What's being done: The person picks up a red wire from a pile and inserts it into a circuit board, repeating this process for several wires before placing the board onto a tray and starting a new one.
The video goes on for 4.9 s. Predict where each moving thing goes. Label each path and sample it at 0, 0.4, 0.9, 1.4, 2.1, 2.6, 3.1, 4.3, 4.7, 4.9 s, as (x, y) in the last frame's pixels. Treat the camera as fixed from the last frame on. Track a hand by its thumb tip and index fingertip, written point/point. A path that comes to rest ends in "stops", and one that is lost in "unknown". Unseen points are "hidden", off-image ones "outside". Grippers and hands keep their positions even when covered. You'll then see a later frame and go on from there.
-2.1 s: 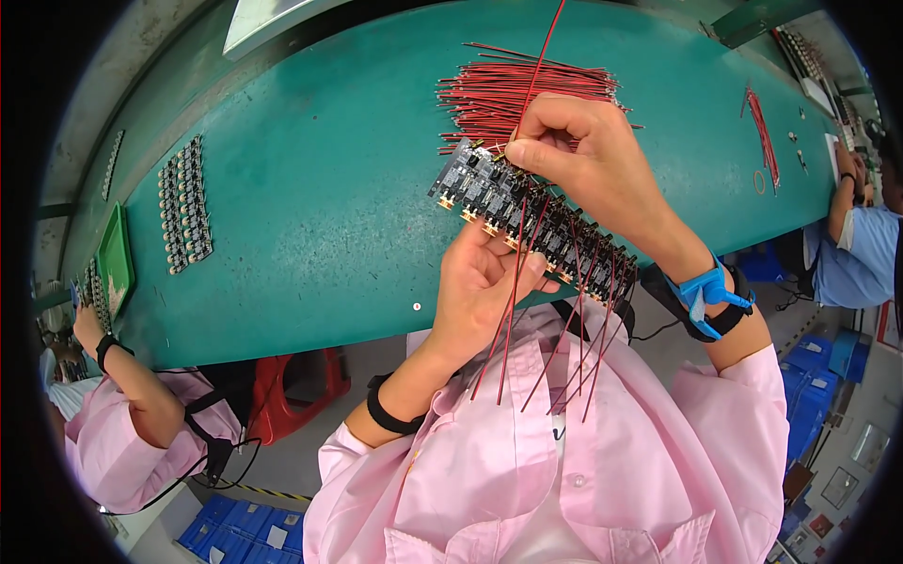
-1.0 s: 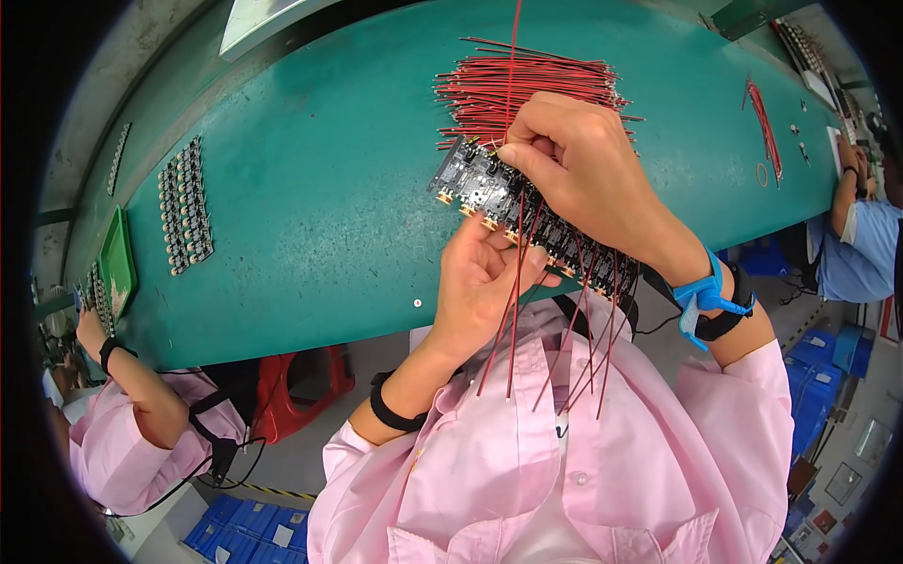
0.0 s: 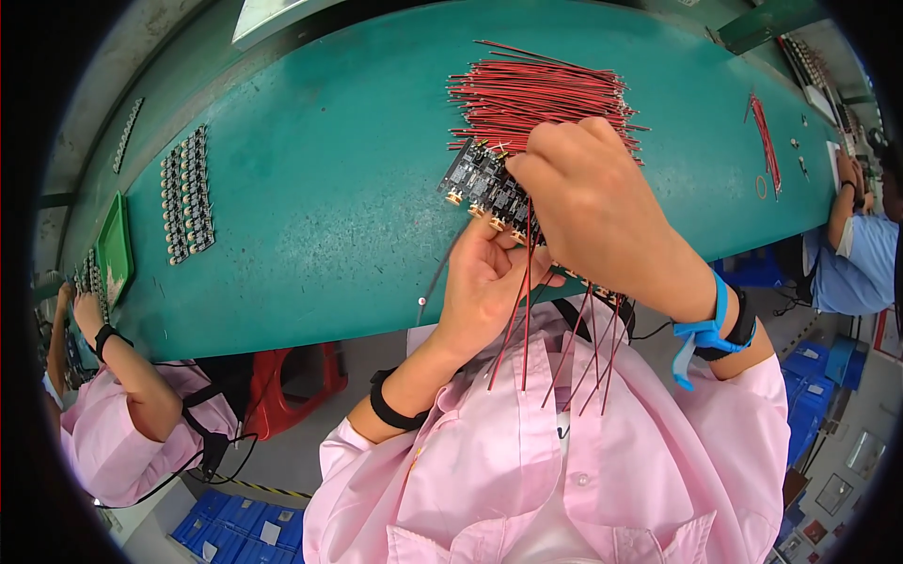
black circuit board strip: (525, 216) (528, 219) (516, 220) (498, 217) (514, 215) (509, 216) (547, 223) stops
red wire: (444, 261) (397, 256) (379, 263) (358, 244) (376, 247) (375, 254) (440, 272) (471, 267) stops
red wire: hidden hidden hidden hidden (663, 150) (660, 146) (605, 61) (543, 57) (545, 59) (557, 61)
left hand: (546, 248)/(540, 215) (525, 244)/(515, 210) (511, 244)/(503, 204) (481, 239)/(475, 194) (499, 238)/(493, 198) (500, 236)/(493, 195) (551, 253)/(540, 219) (558, 251)/(548, 209) stops
right hand: (537, 179)/(522, 165) (607, 125)/(600, 110) (647, 134)/(647, 129) (655, 207)/(648, 199) (632, 211)/(637, 210) (635, 208)/(642, 209) (582, 163)/(596, 174) (522, 138)/(541, 141) (522, 144)/(539, 143) (519, 151)/(534, 150)

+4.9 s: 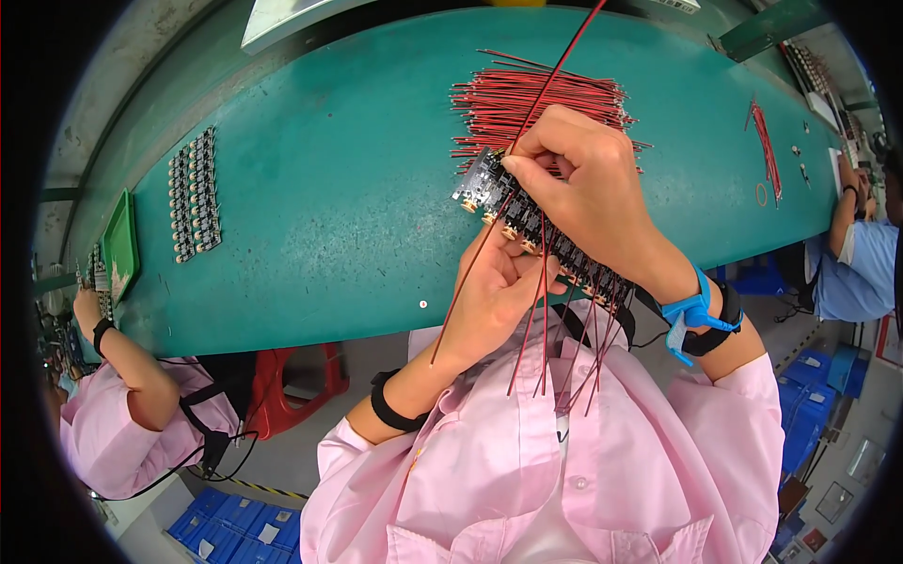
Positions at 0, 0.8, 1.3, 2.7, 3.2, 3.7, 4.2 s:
black circuit board strip: (545, 233) (525, 213) (410, 164) (269, 17) (312, 3) outside outside
red wire: (470, 271) (385, 252) (223, 160) (160, 50) (195, 23) hidden hidden
red wire: (557, 70) (373, 224) (186, 130) (161, 24) outside outside hidden
left hand: (556, 258)/(546, 214) (517, 235)/(510, 196) (362, 161)/(373, 122) (215, 123)/(254, 110) (230, 204)/(252, 202) unknown
right hand: (519, 158)/(535, 157) (598, 138)/(579, 123) (564, 245)/(532, 248) (357, 34)/(353, 50) (394, 18)/(388, 30) outside outside

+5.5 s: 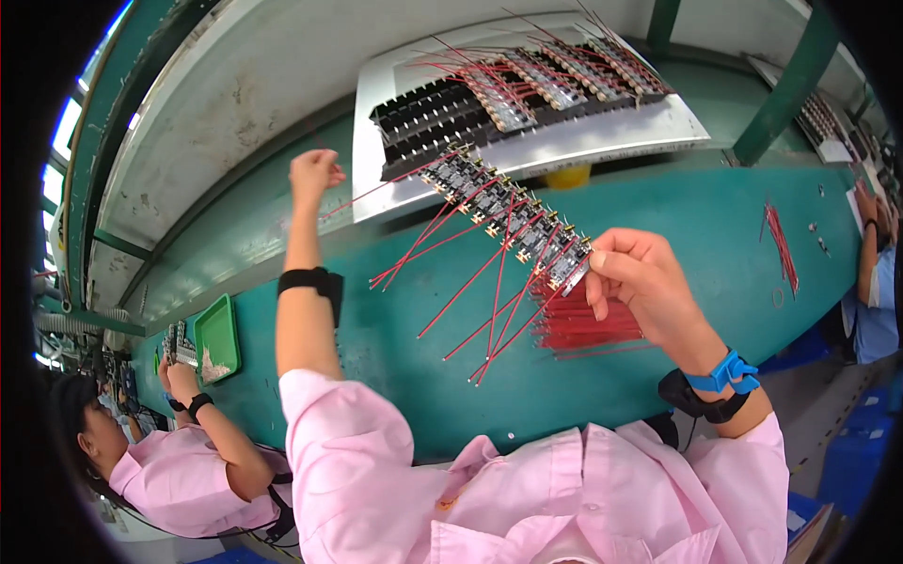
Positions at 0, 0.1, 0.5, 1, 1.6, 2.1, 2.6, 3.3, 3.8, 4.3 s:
black circuit board strip: (505, 216) (517, 233) (545, 350) (584, 340) (547, 368) (540, 369) (511, 367) (508, 362) (517, 365) (532, 364)
red wire: hidden (293, 137) (319, 321) hidden hidden hidden hidden hidden hidden hidden
red wire: (374, 190) (376, 209) (421, 356) (455, 319) (425, 348) (426, 352) (407, 343) (408, 334) (416, 336) (433, 334)
left hand: (339, 152)/(343, 156) (319, 152)/(324, 152) (357, 317)/(365, 306) (523, 357)/(521, 349) (531, 383)/(543, 343) (505, 376)/(513, 361) (478, 368)/(483, 357) (476, 364)/(478, 352) (485, 370)/(489, 356) (502, 364)/(507, 358)
right hand: (600, 251)/(597, 264) (611, 269)/(607, 282) (637, 368)/(632, 374) (670, 381)/(659, 387) (632, 397)/(623, 404) (614, 402)/(608, 408) (654, 343)/(657, 335) (656, 346)/(654, 344) (651, 302)/(653, 299) (653, 333)/(652, 331)

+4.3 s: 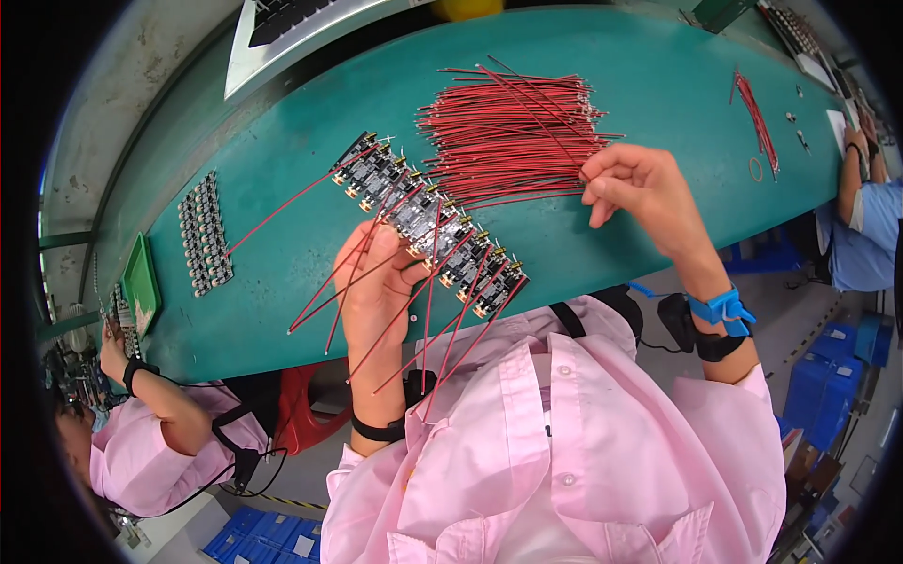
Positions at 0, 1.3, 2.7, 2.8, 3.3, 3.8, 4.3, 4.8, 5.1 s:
black circuit board strip: (429, 226) (413, 224) (407, 275) (372, 282) (380, 268) (435, 263) (416, 254) (469, 264) (511, 240)
red wire: hidden hidden (477, 320) (477, 320) (477, 320) (511, 266) (538, 222) (571, 218) (660, 110)
red wire: (293, 200) (282, 201) (291, 195) (263, 206) (255, 201) (294, 202) (296, 188) (359, 194) (375, 202)
red wire: (536, 110) (534, 84) stops
red wire: (525, 199) (525, 199) (525, 199) (508, 251) hidden hidden hidden hidden hidden
left hand: (387, 228)/(395, 220) (369, 232)/(377, 217) (349, 289)/(374, 237) (311, 285)/(344, 247) (315, 277)/(338, 237) (386, 272)/(399, 237) (376, 257)/(389, 210) (432, 257)/(441, 221) (487, 246)/(486, 234)
right hand: (597, 181)/(596, 179) (605, 220)/(612, 217) (528, 222)/(536, 210) (531, 250)/(539, 237) (517, 244)/(513, 238) (492, 309)/(499, 322) (569, 273)/(571, 272) (591, 244)/(597, 237) (611, 185)/(612, 191)

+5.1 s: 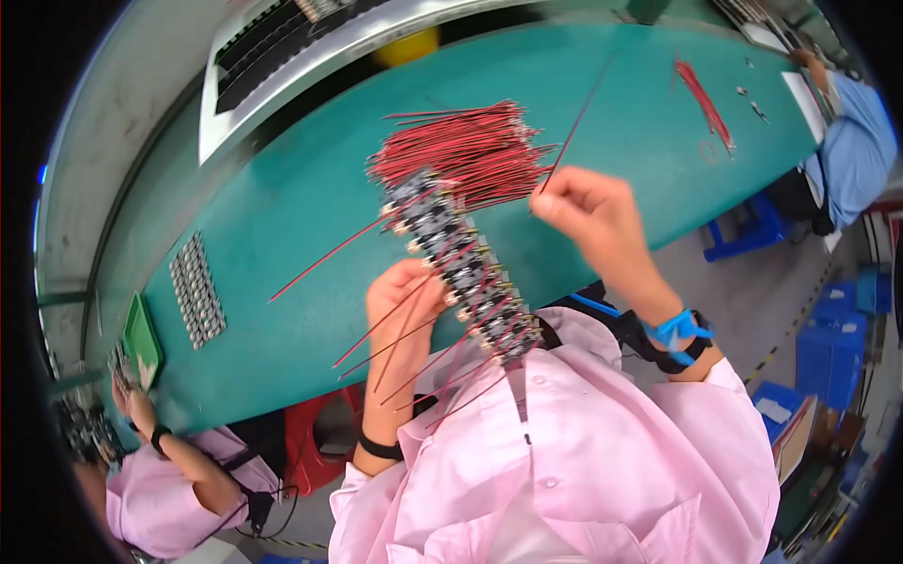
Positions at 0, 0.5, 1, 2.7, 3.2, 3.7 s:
black circuit board strip: (460, 268) (445, 270) (442, 271) (478, 269) stops
red wire: (578, 120) (565, 167) (578, 186) hidden (515, 102) (519, 105)
red wire: (334, 251) (325, 259) (319, 258) (374, 254) stops
left hand: (438, 277)/(437, 266) (423, 286)/(421, 274) (417, 285)/(417, 275) (456, 283)/(457, 283) unknown
right hand: (542, 202)/(546, 207) (548, 230)/(551, 231) (557, 237)/(562, 238) unknown

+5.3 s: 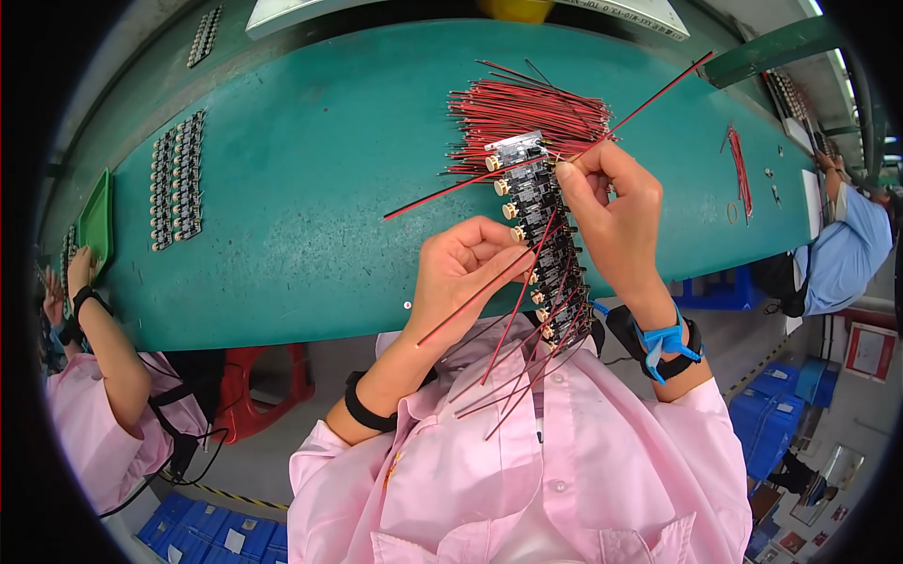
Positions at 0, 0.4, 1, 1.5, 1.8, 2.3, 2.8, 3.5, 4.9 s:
black circuit board strip: (545, 240) (545, 241) (547, 241) (545, 242) (546, 242) (536, 242) (540, 243) (500, 225) outside
red wire: (638, 110) (649, 126) (635, 102) (628, 95) (623, 101) (599, 105) (623, 122) (368, 201) hidden
red wire: (459, 185) (455, 188) (454, 192) (447, 194) (451, 191) (428, 188) (435, 193) (358, 123) hidden
left hand: (522, 249)/(521, 248) (524, 249)/(523, 247) (526, 254)/(522, 252) (524, 255)/(520, 250) (526, 256)/(519, 252) (518, 253)/(509, 246) (521, 254)/(515, 245) (468, 210)/(464, 209) outside
right hand: (566, 165)/(579, 180) (568, 168)/(576, 178) (568, 171)/(576, 177) (566, 172)/(575, 175) (564, 173)/(574, 179) (561, 174)/(569, 177) (563, 181)/(568, 180) (594, 171)/(574, 158) (665, 189)/(652, 182)

